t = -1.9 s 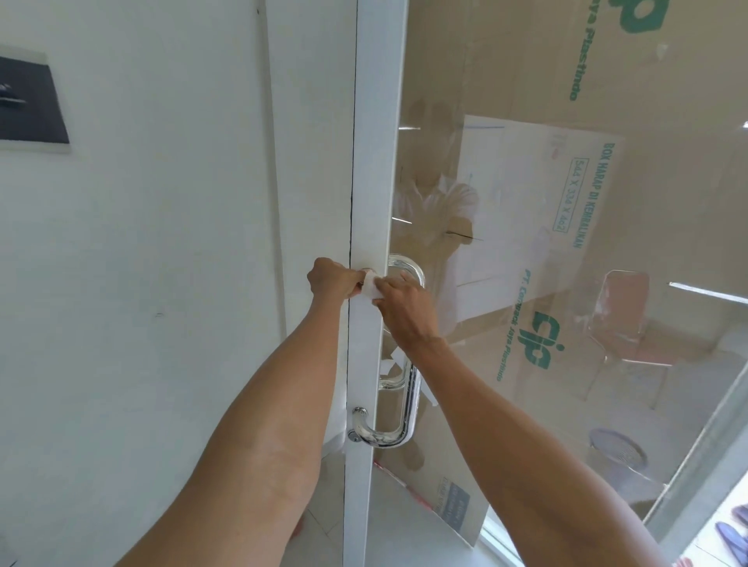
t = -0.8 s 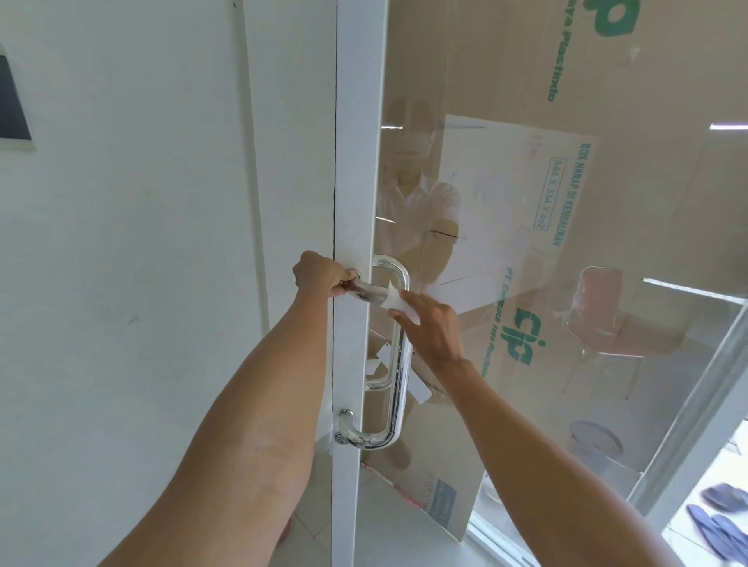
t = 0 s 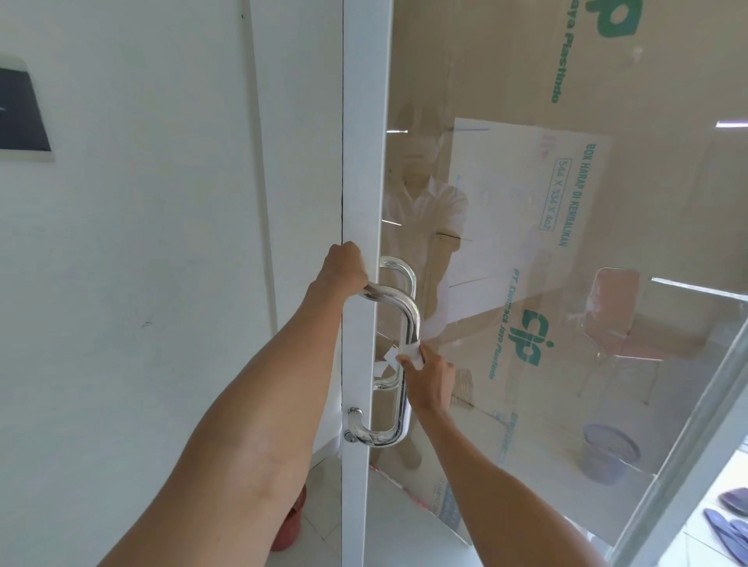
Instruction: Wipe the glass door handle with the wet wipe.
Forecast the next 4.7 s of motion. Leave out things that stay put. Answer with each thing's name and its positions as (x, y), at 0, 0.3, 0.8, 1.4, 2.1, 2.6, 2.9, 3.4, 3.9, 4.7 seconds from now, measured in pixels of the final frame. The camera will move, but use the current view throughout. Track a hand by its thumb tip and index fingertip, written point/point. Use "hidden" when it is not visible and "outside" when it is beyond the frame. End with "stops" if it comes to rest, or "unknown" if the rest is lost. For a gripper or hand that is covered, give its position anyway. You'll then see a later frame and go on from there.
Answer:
white wet wipe: (410, 353) (404, 301) (409, 373) (408, 371) (410, 344) (407, 365) (408, 350) (410, 328) (409, 366) (402, 370)
left hand: (361, 272)/(358, 269) (361, 273)/(371, 273) (358, 275)/(369, 280) (359, 275)/(368, 281) (357, 276)/(367, 282) (362, 274)/(369, 278) stops
right hand: (400, 354)/(412, 363) (396, 309)/(407, 301) (396, 376)/(410, 386) (395, 373)/(410, 387) (397, 348)/(416, 362) (394, 369)/(412, 380) (395, 353)/(415, 367) (397, 327)/(412, 344) (395, 367)/(410, 377) (391, 366)/(411, 381)

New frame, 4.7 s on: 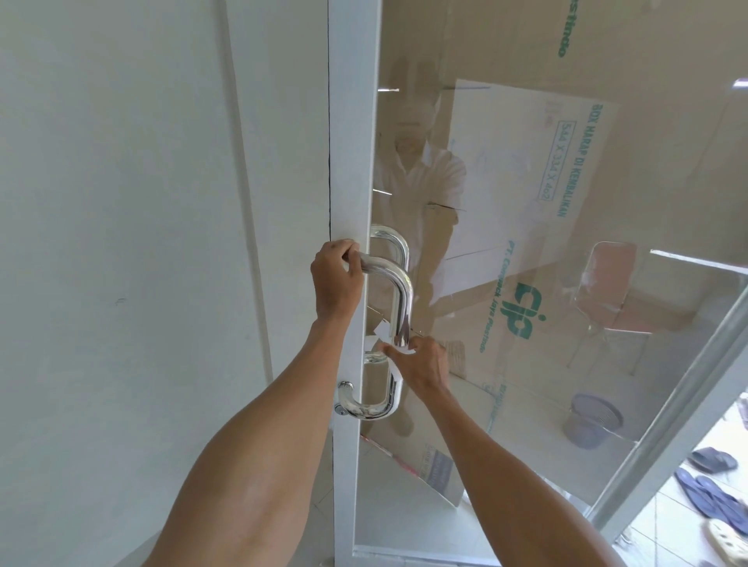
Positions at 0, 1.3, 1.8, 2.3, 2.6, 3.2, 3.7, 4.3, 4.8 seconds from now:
white wet wipe: (394, 348) (401, 363) (400, 361) (403, 348) (399, 403) (400, 380) (395, 368) (396, 354) (397, 399)
left hand: (351, 248)/(357, 245) (390, 373)/(385, 354) (402, 361)/(394, 360) (410, 342)/(393, 333) (393, 397)/(390, 402) (412, 371)/(402, 383) (401, 378)/(401, 352) (417, 404)/(392, 342) (409, 421)/(395, 378)
right hand: (383, 344)/(403, 359) (410, 351)/(407, 340) (412, 351)/(409, 345) (391, 292)/(401, 299) stops

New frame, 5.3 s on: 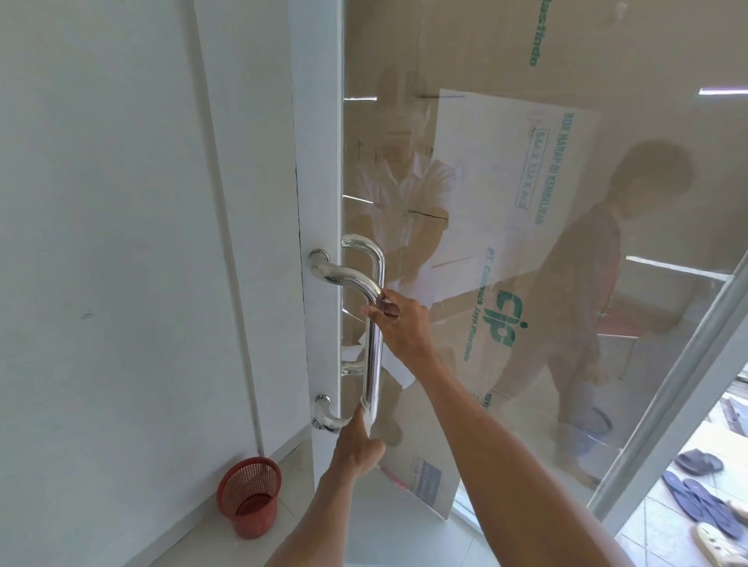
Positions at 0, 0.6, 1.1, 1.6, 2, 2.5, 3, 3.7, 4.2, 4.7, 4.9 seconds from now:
white wet wipe: (367, 416) (377, 383) (372, 366) (373, 401) (373, 402) (374, 400) (371, 389) (367, 418) (368, 406) (369, 420) (371, 414)
left hand: (373, 449)/(366, 400) (382, 382)/(369, 383) (387, 361)/(372, 362) (383, 403)/(373, 407) (386, 408)/(380, 396) (384, 397)/(375, 378) (377, 388)/(379, 369) (385, 409)/(372, 395) (385, 400)/(371, 381) (383, 416)/(373, 409) (385, 401)/(373, 398)

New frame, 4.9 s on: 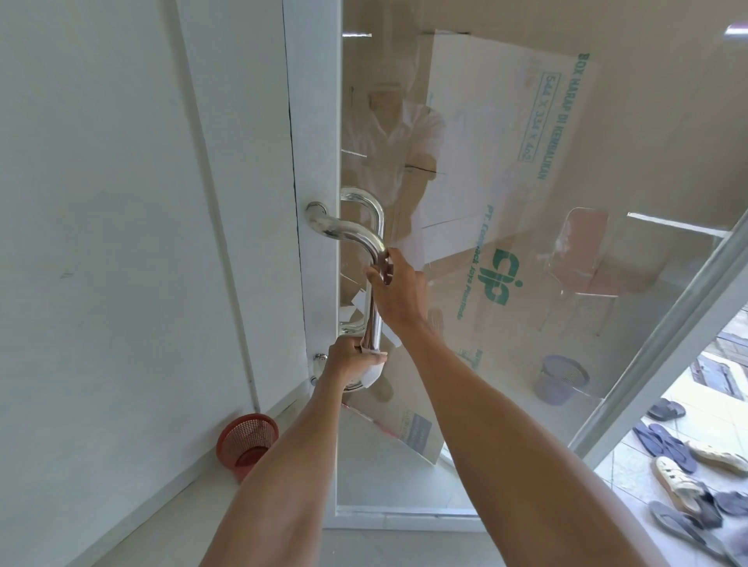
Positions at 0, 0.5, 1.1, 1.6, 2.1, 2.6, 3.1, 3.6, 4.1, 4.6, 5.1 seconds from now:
white wet wipe: (373, 369) (373, 351) (373, 323) (374, 320) (372, 320) (374, 266) (371, 265) (351, 231) (360, 235) (327, 224) (318, 222)
left hand: (387, 357)/(374, 354) (392, 322)/(368, 342) (357, 323)/(369, 328) (357, 324)/(372, 320) (307, 305)/(290, 275) (309, 302)/(311, 274) (311, 278)/(303, 253) (322, 273)/(303, 253) stops
right hand: (365, 266)/(376, 264) (361, 368)/(379, 359) (377, 332)/(379, 330) (369, 331)/(377, 324) (368, 323)/(381, 317) (370, 268)/(384, 264) (370, 267)/(386, 258) (350, 238)/(365, 220) (355, 239)/(371, 230) (333, 232)/(341, 219) (322, 223)/(335, 219)

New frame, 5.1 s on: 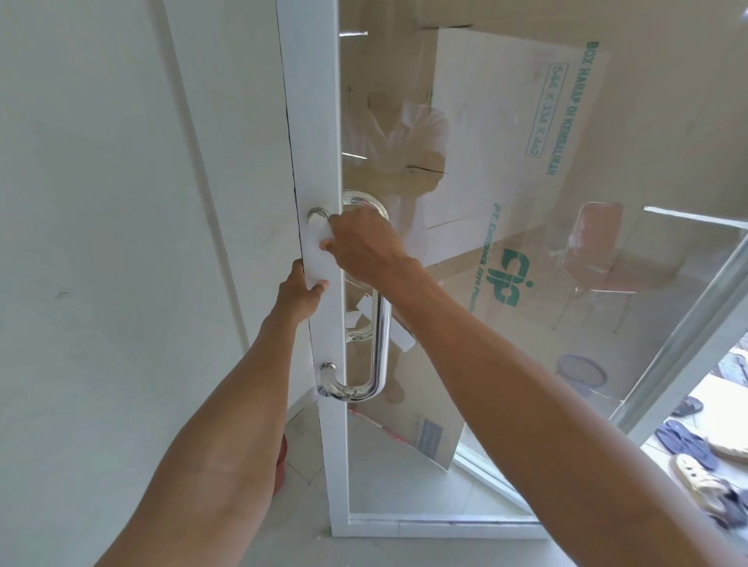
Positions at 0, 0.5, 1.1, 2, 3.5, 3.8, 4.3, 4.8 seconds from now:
white wet wipe: (320, 233) (325, 234) (378, 299) (368, 385) (365, 391) (357, 404) (361, 403) (353, 403)
left hand: (325, 279)/(305, 265) (325, 283)/(307, 269) (325, 283)/(312, 273) (325, 283)/(311, 271) (325, 285)/(311, 276) (324, 287)/(310, 278) (324, 291)/(309, 281) (324, 294)/(308, 285)
right hand: (325, 233)/(339, 228) (331, 244)/(344, 223) (369, 303)/(386, 304) (364, 382)/(372, 390) (361, 388)/(371, 392) (351, 402)/(364, 398) (363, 427)/(369, 406) (346, 414)/(365, 411)

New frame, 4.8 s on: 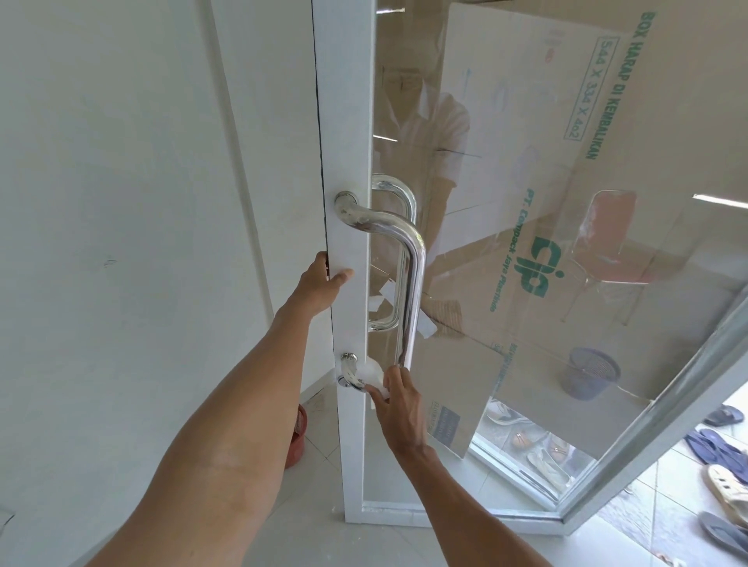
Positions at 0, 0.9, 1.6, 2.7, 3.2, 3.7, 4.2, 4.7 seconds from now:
white wet wipe: (373, 376) (357, 385) (338, 386) (337, 381) (347, 395) (332, 386) (351, 407) (430, 403)
left hand: (350, 269)/(335, 260) (348, 278)/(332, 269) (348, 282)/(332, 272) (349, 283)/(333, 275) (348, 284)/(332, 275) (348, 288)/(331, 279) stops
right hand: (366, 386)/(385, 385) (385, 403)/(383, 411) (359, 403)/(357, 404) (350, 397)/(349, 400) (374, 419)/(372, 424) (342, 396)/(345, 397) (381, 418)/(379, 424) (423, 414)/(427, 414)

